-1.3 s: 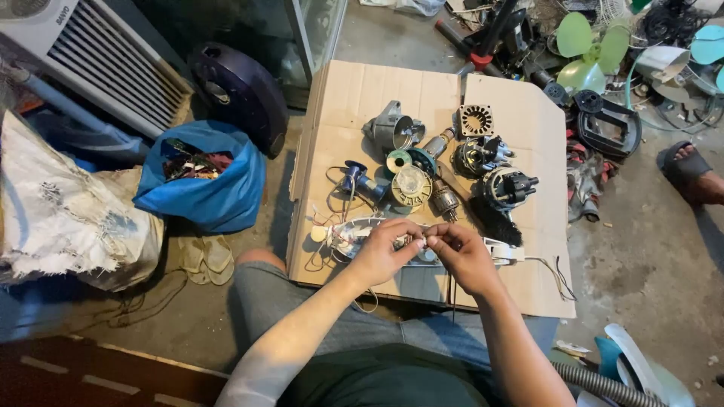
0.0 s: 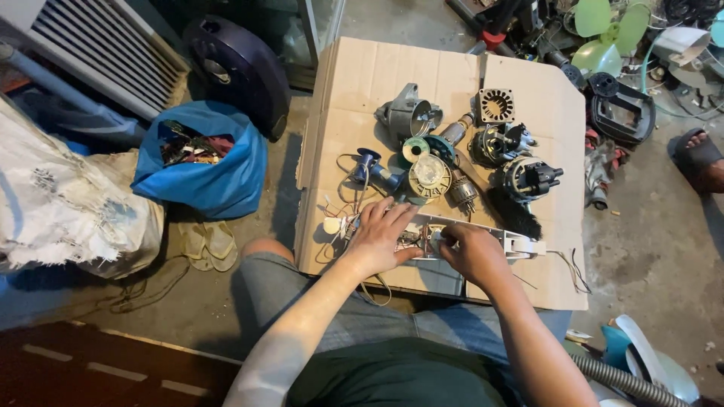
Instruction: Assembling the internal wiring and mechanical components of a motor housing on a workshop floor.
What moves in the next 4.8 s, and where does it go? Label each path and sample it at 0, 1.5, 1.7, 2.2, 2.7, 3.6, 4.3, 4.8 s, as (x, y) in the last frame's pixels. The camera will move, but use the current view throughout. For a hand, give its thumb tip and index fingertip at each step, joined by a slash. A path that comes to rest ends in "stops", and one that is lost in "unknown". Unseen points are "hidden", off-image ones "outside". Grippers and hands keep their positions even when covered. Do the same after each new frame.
thin metal rod: (518, 278) (515, 281) (516, 279) (520, 272) (526, 264) (531, 260) stops

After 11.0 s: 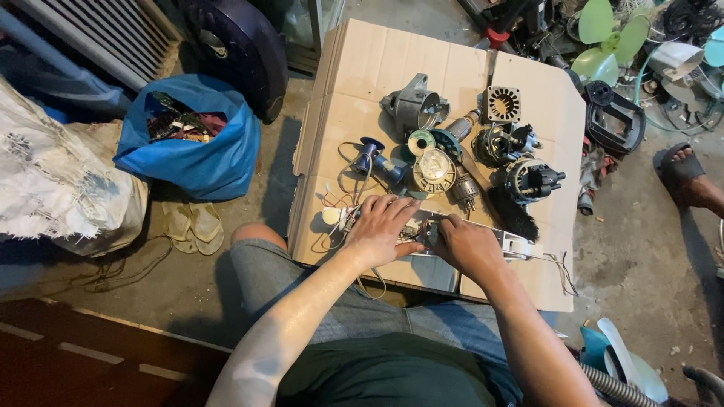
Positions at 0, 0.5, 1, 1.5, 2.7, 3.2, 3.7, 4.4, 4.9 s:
thin metal rod: (532, 258) (532, 257) (531, 258) (534, 264) (539, 276) (543, 268) (546, 267) (540, 266) (546, 273)
left hand: (424, 249)/(420, 201) (425, 247)/(419, 201) (424, 248)/(419, 201) (424, 248)/(419, 201) (434, 265)/(411, 202) (427, 262)/(420, 197) (425, 264)/(420, 200) stops
right hand: (442, 242)/(448, 232) (443, 244)/(446, 230) (438, 242)/(445, 232) (446, 240)/(450, 233) (448, 259)/(446, 237) stops

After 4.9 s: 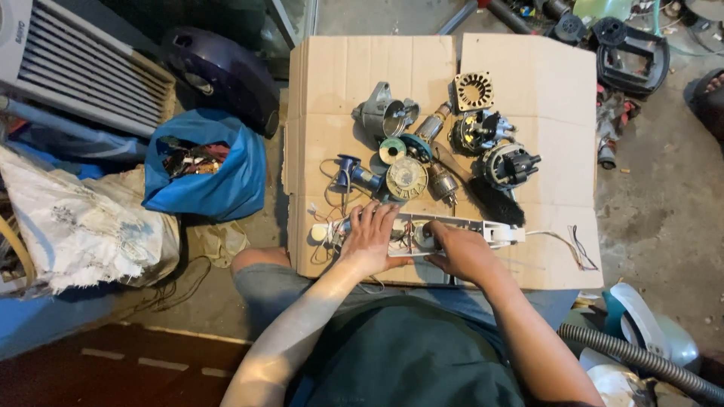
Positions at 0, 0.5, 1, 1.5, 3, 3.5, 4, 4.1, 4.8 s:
left hand: (410, 267)/(396, 210) (411, 266)/(397, 207) (411, 266)/(396, 206) (413, 265)/(396, 206) (412, 267)/(396, 209) (409, 267)/(396, 209) (407, 271)/(397, 204) (405, 270)/(393, 201) (414, 187)/(417, 153)
right hand: (434, 259)/(432, 230) (444, 254)/(444, 226) (442, 252)/(443, 227) (439, 251)/(443, 231) (476, 237)/(471, 212) (500, 234)/(485, 208) (492, 237)/(487, 217) (489, 241)/(488, 219) (489, 243)/(489, 217)

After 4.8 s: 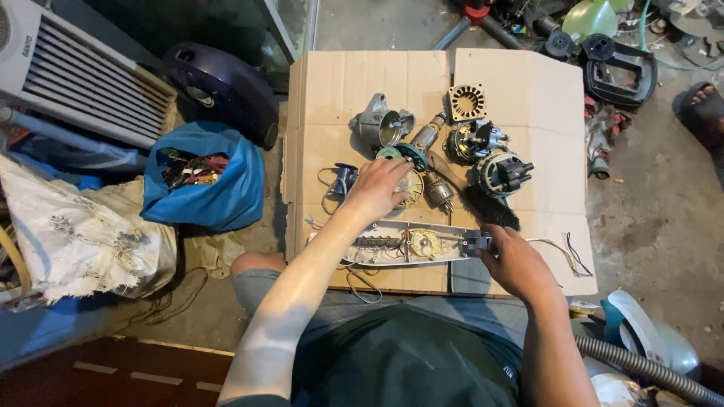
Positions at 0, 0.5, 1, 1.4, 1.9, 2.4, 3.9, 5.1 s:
clear round plastic cover: (406, 184) (408, 208) (423, 229) (427, 241) (436, 240) (430, 239) (431, 241) (423, 245)
left hand: (408, 198)/(410, 165) (419, 232)/(412, 176) (407, 223)/(423, 199) (414, 226)/(433, 214) (405, 233)/(421, 216) (416, 245)/(420, 224) (423, 263)/(429, 234) (414, 282)/(408, 238)
right hand: (484, 253)/(483, 227) (470, 243)/(466, 224) (441, 252)/(437, 214) (432, 266)/(429, 223) (446, 261)/(449, 224) (429, 263)/(445, 233) (431, 263)/(434, 223) (434, 264)/(432, 233)

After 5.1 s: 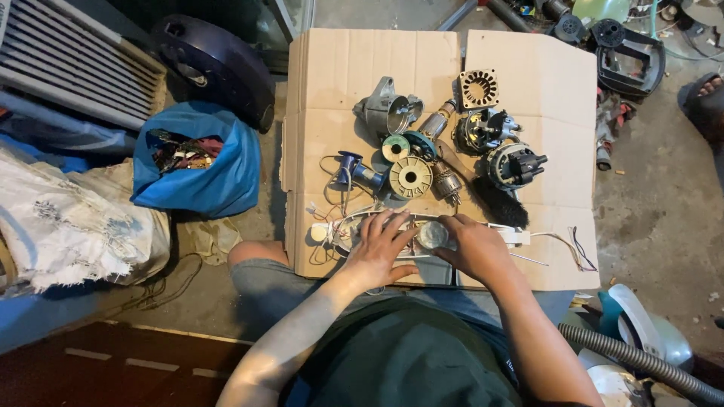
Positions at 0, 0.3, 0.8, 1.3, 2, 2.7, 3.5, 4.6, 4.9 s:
thin metal rod: (527, 259) (524, 262) (519, 269) (515, 276) (516, 272) (518, 269) (519, 269) (516, 272) (514, 279)
left hand: (422, 273)/(417, 228) (416, 272)/(417, 225) (415, 270)/(418, 224) (416, 271)/(419, 227) (414, 270)/(418, 227) (414, 269)/(418, 225) (413, 270)/(418, 228) (407, 268)/(416, 228) (407, 268)/(417, 228)
right hand: (442, 255)/(440, 224) (439, 253)/(441, 222) (437, 252)/(444, 224) (442, 248)/(444, 231) (427, 251)/(429, 226) (429, 250)/(430, 223) (446, 240)/(438, 237) (428, 254)/(438, 244) (430, 248)/(444, 241)

